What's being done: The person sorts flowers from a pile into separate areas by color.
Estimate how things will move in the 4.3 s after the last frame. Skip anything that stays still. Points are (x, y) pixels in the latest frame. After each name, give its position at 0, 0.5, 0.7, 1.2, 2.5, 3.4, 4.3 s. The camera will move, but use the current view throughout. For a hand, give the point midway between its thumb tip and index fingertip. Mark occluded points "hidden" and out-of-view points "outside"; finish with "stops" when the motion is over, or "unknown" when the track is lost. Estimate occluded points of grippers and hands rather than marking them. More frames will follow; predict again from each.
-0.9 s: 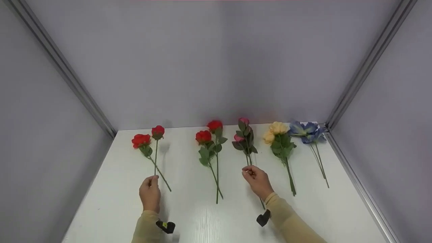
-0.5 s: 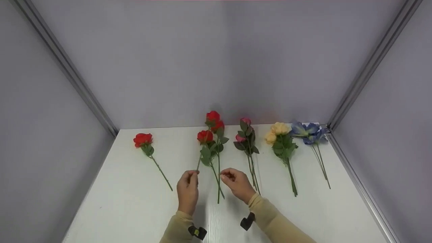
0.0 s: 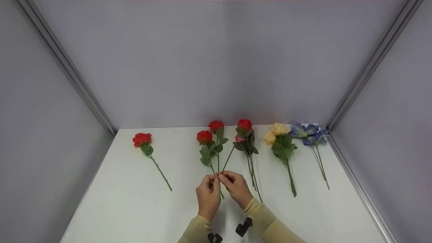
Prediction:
red rose with small bloom: (232, 151) (234, 150) (232, 149) (221, 153) (217, 160) (217, 161) hidden
red rose with wide bloom and leaves: (154, 161) (154, 161) (154, 161) (154, 161) (151, 159) (158, 163) (208, 145)
left hand: (217, 179) (208, 183) (191, 179) (166, 182) (166, 185) (168, 182) (213, 174)
right hand: (217, 176) (225, 170) (226, 167) (222, 168) (218, 183) (220, 179) (213, 173)

